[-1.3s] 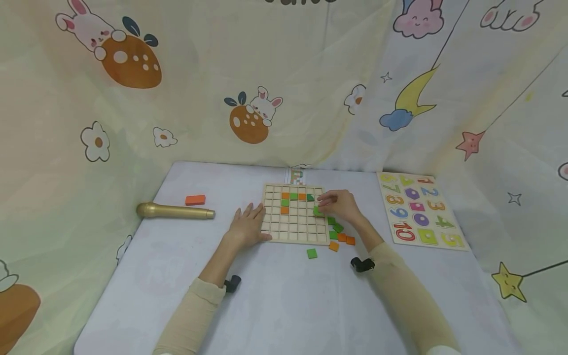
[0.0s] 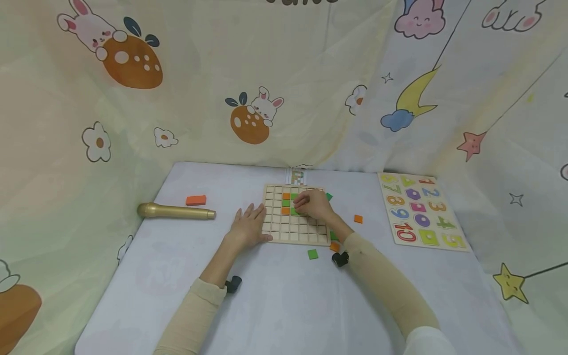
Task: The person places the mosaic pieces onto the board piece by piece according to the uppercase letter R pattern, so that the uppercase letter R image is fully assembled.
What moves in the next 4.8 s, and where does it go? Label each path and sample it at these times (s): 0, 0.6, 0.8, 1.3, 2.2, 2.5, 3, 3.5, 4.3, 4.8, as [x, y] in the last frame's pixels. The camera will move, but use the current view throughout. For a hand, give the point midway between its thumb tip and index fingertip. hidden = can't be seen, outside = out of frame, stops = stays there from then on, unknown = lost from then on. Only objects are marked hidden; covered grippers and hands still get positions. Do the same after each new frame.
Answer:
orange square tile: [359, 219] [359, 219] [359, 219] [359, 219] [355, 217] [345, 213] [324, 210] [308, 212] stops
right hand: [297, 207] [317, 201] [327, 199] [351, 210] [359, 213] [350, 207] [328, 204] [311, 205] [306, 207] [325, 193]

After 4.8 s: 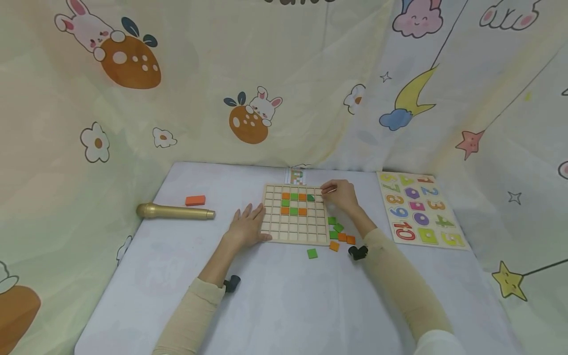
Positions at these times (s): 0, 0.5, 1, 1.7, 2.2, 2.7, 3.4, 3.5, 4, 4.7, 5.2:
dark green quarter-circle tile: hidden [329, 196] [328, 195] [322, 197] [314, 207] [310, 212] stops
right hand: [324, 192] [331, 194] [331, 194] [325, 194] [317, 200] [313, 205] [314, 207] [314, 206] [323, 205] [336, 218] [338, 213]

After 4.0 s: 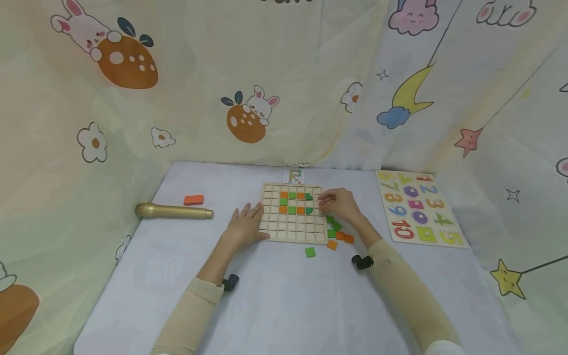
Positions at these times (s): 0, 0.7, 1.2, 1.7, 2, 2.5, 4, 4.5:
light green square tile: [330, 220] [330, 220] [332, 216] [326, 207] [319, 204] [311, 203] stops
right hand: [321, 204] [334, 216] [336, 211] [330, 200] [323, 197] [315, 197] [325, 203] [335, 214]

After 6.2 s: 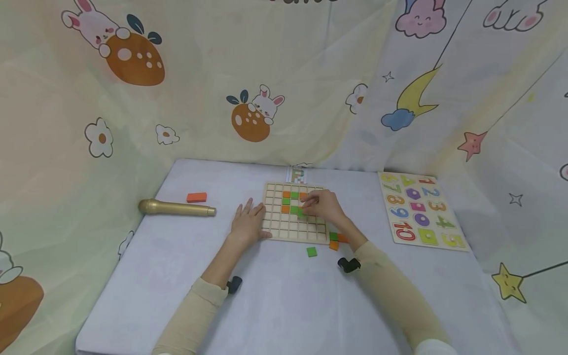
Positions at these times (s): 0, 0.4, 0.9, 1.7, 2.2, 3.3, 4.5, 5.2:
light green square tile: [301, 211] [290, 215] [285, 216] stops
orange square tile: [343, 239] [343, 239] [343, 239] [343, 239] [343, 239] [342, 238] [329, 225] [304, 217]
right hand: [304, 207] [293, 210] [287, 212] [294, 211] [310, 208] [343, 235] [330, 219] [307, 211]

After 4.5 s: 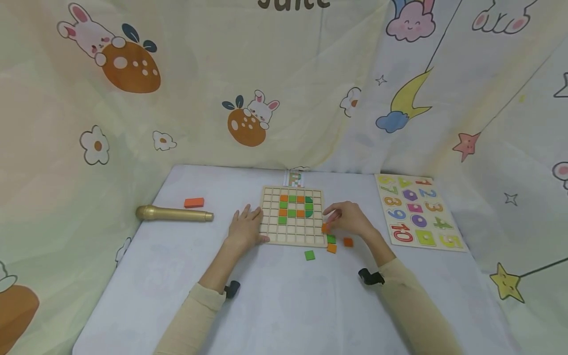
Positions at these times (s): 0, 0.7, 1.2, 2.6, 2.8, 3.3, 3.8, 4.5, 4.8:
orange square tile: [326, 228] [300, 220] [296, 219] [292, 222] stops
orange square tile: [348, 242] [348, 242] [348, 242] [348, 242] [348, 242] [348, 242] [348, 241] [336, 234] [326, 229]
right hand: [327, 221] [304, 214] [298, 215] [308, 216] [316, 217] [332, 227] [348, 239] [336, 227] [326, 223]

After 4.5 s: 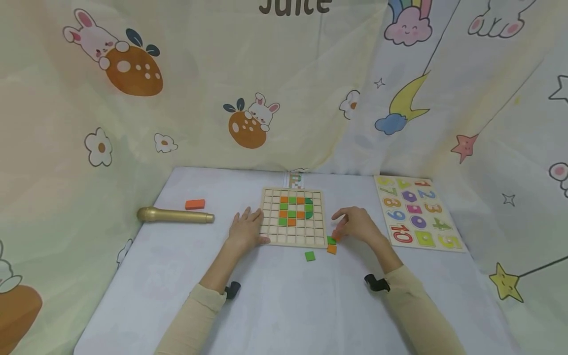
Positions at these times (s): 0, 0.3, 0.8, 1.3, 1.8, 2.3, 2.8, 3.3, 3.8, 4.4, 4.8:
orange square tile: [336, 235] [326, 230] [305, 224] [287, 227] [282, 230] stops
light green square tile: [332, 241] [332, 241] [332, 241] [332, 241] [332, 241] [332, 241] [332, 241] [332, 241] [333, 241] [325, 232] [314, 229]
right hand: [336, 228] [326, 223] [306, 219] [288, 221] [283, 225] [286, 224] [307, 220] [331, 232] [337, 241] [328, 227] [316, 225]

